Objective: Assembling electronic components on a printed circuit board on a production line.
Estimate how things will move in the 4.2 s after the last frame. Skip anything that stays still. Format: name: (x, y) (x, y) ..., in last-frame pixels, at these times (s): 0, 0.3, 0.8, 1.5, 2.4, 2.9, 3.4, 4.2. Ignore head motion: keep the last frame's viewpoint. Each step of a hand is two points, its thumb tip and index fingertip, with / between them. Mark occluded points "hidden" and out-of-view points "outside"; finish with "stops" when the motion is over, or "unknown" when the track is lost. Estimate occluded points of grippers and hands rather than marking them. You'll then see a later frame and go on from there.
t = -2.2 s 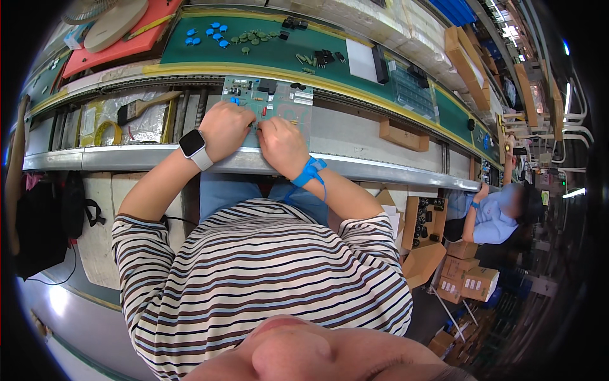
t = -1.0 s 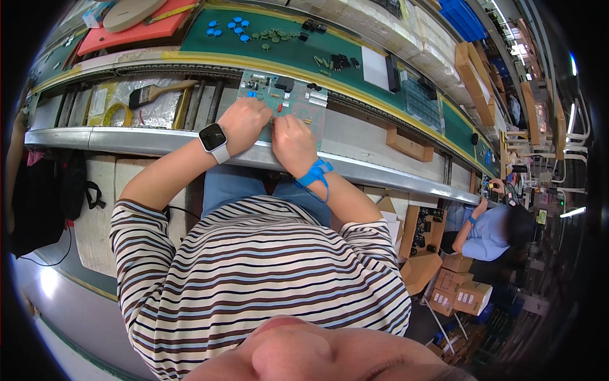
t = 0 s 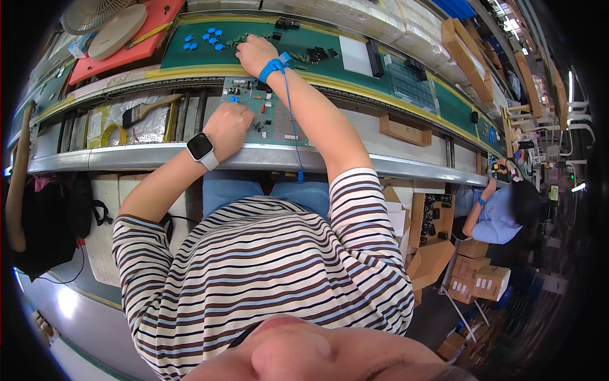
green disc component: (238, 45) (248, 64) (260, 129) (252, 133) (250, 138) stops
black cylindrical capacitor: hidden hidden hidden hidden hidden hidden (310, 52) (266, 120)
left hand: (245, 126)/(248, 122) (243, 127)/(247, 123) (246, 128)/(247, 127) (236, 130)/(248, 122) (249, 90)/(255, 83) (244, 63)/(245, 57) stops
right hand: (238, 56)/(240, 51) (248, 69)/(253, 63) (264, 133)/(261, 129) (255, 136)/(256, 134) (298, 79)/(296, 75) (309, 61)/(309, 56) (309, 58)/(310, 55) (273, 116)/(275, 110)

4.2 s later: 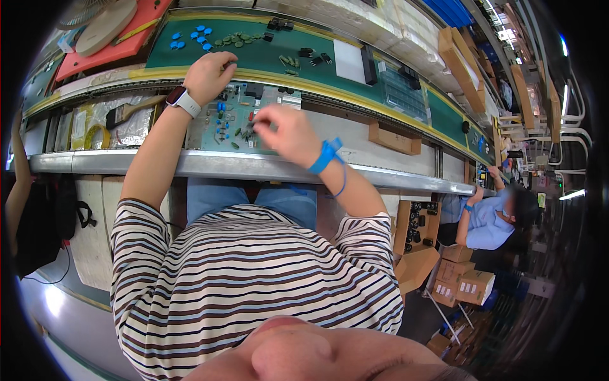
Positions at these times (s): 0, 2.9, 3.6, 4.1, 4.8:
black rectangular component: hidden hidden (368, 76) (349, 63) (259, 114)
left hand: (232, 65)/(233, 57) (233, 67)/(234, 62) (236, 68)/(236, 63) (240, 73)/(241, 66) (244, 92)/(247, 83)
right hand: (260, 122)/(262, 116) (282, 90)/(278, 80) (368, 83)/(368, 70) (343, 70)/(349, 60) (254, 124)/(261, 107)

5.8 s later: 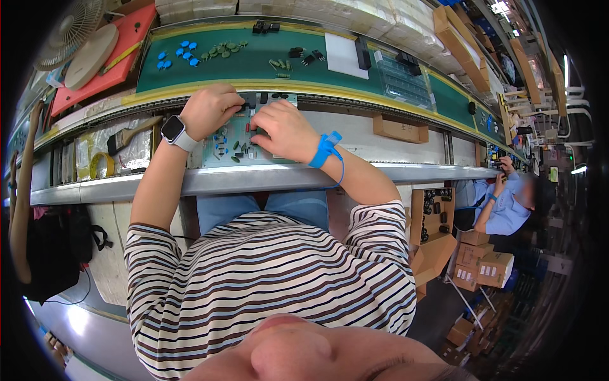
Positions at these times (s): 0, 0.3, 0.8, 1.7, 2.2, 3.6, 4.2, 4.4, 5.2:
green printed circuit board: (250, 129) (250, 129) (250, 129) (392, 145) (479, 170) (479, 170) (479, 170) hidden hidden
green printed circuit board: hidden hidden hidden hidden hidden (57, 157) (75, 150) (85, 148) (187, 127)
blue disc capacitor: hidden hidden hidden hidden hidden hidden (184, 47) (186, 52) (204, 56)
left hand: (234, 108)/(239, 102) (238, 109)/(240, 103) (226, 76)/(228, 68) (228, 76)/(229, 74) (237, 88)/(237, 86) (71, 164)/(62, 158) (87, 160)/(78, 140) (101, 161)/(90, 139) (213, 164)/(215, 135)
right hand: (256, 140)/(257, 128) (257, 141)/(258, 130) (228, 190)/(224, 180) (349, 163)/(360, 151) (389, 122)/(394, 116) (258, 114)/(252, 107) (190, 61)/(191, 58) (188, 69)/(188, 67) (207, 75)/(207, 73)

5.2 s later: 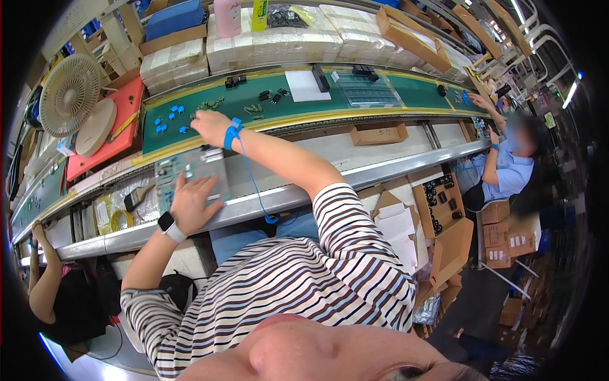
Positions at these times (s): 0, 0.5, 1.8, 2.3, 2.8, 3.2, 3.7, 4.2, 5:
green printed circuit board: (191, 178) (214, 176) stops
blue disc capacitor: (193, 116) (212, 137) (182, 174) (181, 175) (181, 172) (195, 172) stops
blue disc capacitor: hidden (173, 115) (178, 174) (179, 176) (180, 174) (187, 172) (195, 168) (190, 174) (190, 174)
small green capacitor: hidden hidden hidden hidden hidden hidden (252, 97) (216, 129) (201, 175)
left hand: (218, 203)/(214, 178) (186, 127)/(183, 124) (181, 177)/(181, 170) (182, 177)/(181, 171) (184, 175)/(183, 170) (189, 178)/(185, 172) (195, 173)/(192, 170) (182, 129)/(178, 131) unknown
right hand: (199, 131)/(198, 130) (215, 141)/(211, 137) (194, 174)/(194, 171) (193, 174)/(194, 171) (188, 174)/(189, 169) (248, 104)/(249, 105) (253, 105)/(254, 105) (220, 131)/(217, 128) (208, 175)/(203, 174)

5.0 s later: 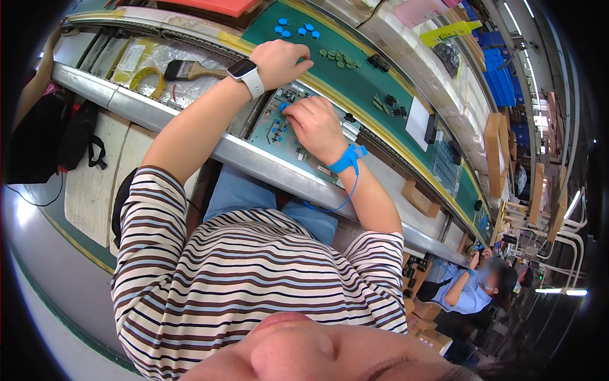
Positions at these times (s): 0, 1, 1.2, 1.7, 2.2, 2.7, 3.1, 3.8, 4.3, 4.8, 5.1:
green disc component: hidden hidden hidden hidden hidden (347, 68) (312, 121) (302, 144) (300, 146) (299, 145) (305, 145)
green disc component: hidden hidden hidden hidden hidden hidden (313, 63) (310, 64) (311, 65) (312, 67) (292, 111)
right hand: (290, 119)/(288, 114) (292, 121)/(289, 116) (290, 116)/(287, 112) (333, 62)/(329, 51) (325, 64)/(322, 60) (350, 74)/(347, 64) (311, 127)/(311, 119) (299, 152)/(301, 144) (297, 151)/(300, 146) (294, 150)/(299, 146) (328, 70)/(328, 69)

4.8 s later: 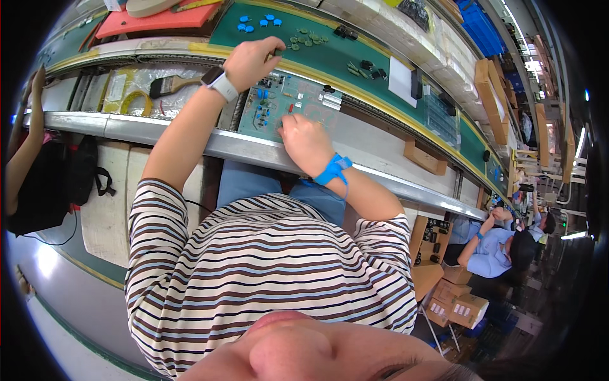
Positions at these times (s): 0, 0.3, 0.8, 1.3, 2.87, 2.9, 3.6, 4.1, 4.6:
green disc component: (279, 52) (269, 95) (273, 116) (273, 119) hidden hidden hidden hidden hidden
green disc component: hidden (294, 46) (290, 41) (289, 89) (275, 130) (275, 130) (270, 127) (272, 132) (272, 132)
black cylindrical capacitor: hidden hidden hidden hidden hidden hidden hidden (368, 68) (279, 128)
left hand: (278, 58)/(281, 47) (268, 103)/(270, 91) (268, 121)/(272, 113) (268, 122)/(272, 116) (251, 144)/(260, 132) (251, 144)/(259, 132) (250, 140)/(259, 127) (289, 66)/(293, 62) (281, 58)/(283, 52)
right hand: (282, 132)/(286, 127) (296, 51)/(297, 50) (287, 52)/(289, 50) (294, 93)/(294, 87) (276, 133)/(277, 129) (276, 133)/(277, 129) (274, 132)/(272, 130) (367, 70)/(371, 71) (286, 132)/(284, 125)

